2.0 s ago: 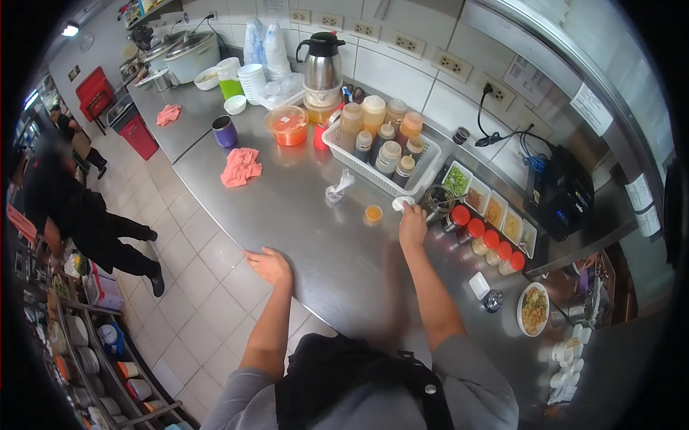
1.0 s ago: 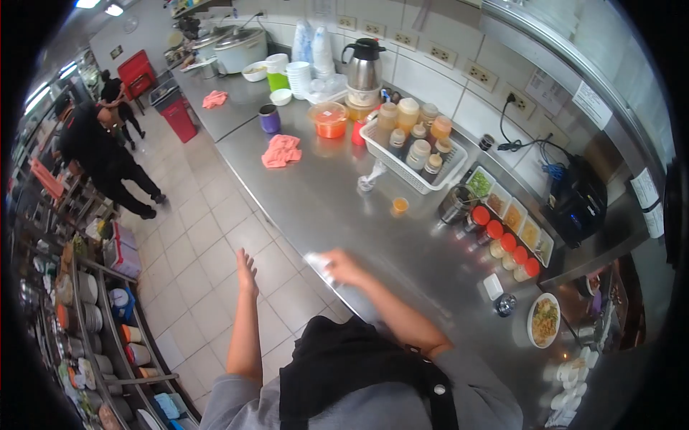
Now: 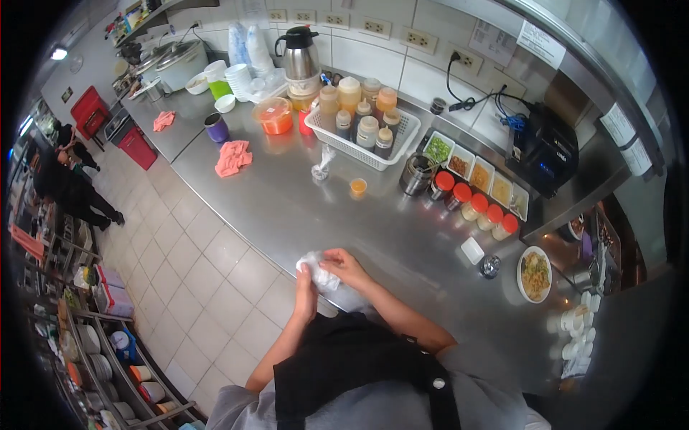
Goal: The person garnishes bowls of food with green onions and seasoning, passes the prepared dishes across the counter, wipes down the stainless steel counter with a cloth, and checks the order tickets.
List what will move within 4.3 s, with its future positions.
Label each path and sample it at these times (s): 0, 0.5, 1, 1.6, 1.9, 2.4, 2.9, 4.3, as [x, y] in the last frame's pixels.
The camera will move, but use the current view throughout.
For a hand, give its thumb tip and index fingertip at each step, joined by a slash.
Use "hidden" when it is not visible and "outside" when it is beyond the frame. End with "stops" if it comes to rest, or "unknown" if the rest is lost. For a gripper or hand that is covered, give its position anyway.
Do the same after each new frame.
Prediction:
white wiping cloth: [319, 271] [320, 261] [316, 260] [319, 265] [285, 242] [295, 233] stops
left hand: [305, 265]/[315, 258] [308, 256]/[317, 250] [296, 253]/[312, 245] [310, 258]/[317, 252] [288, 246]/[285, 237] [299, 258]/[292, 243] [288, 359]/[289, 360] [297, 233]/[278, 227]
right hand: [321, 263]/[325, 254] [319, 263]/[326, 242] [317, 257]/[325, 243] [320, 267]/[326, 249] [324, 262]/[333, 244] [370, 256]/[373, 244] [418, 242]/[418, 236] [554, 88]/[542, 81]

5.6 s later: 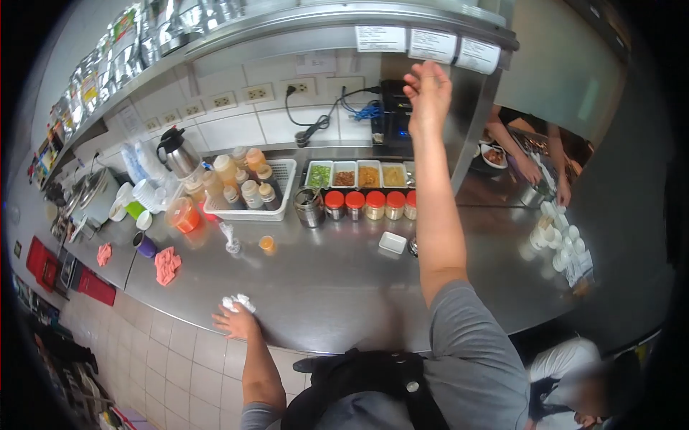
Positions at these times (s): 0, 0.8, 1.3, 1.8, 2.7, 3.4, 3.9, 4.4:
small white rectangular dish: [393, 243] [392, 242] [455, 228] [447, 226] [432, 209] stops
chrome service bell: [413, 246] [413, 246] [413, 246] [413, 246] [457, 231] [450, 216] stops
small cup of orange sauce: [267, 244] [267, 244] [267, 244] [267, 244] [267, 244] [267, 244] [266, 247] [272, 259]
right hand: [425, 66]/[428, 68] [392, 255]/[394, 250] [451, 243]/[457, 239] [450, 235]/[452, 234] [447, 234]/[466, 222] [353, 242]/[347, 236] [271, 267]/[262, 251] [307, 342]/[295, 321]

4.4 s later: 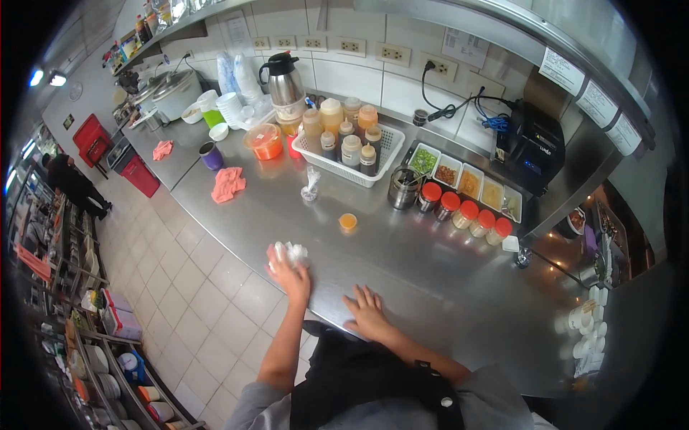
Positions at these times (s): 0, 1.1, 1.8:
white wiping cloth: [291, 255] [278, 264] [278, 264]
left hand: [297, 264]/[281, 249] [257, 351]/[258, 347] [246, 348]/[247, 346]
right hand: [346, 321]/[346, 296] [295, 321]/[290, 317] [272, 346]/[272, 346]

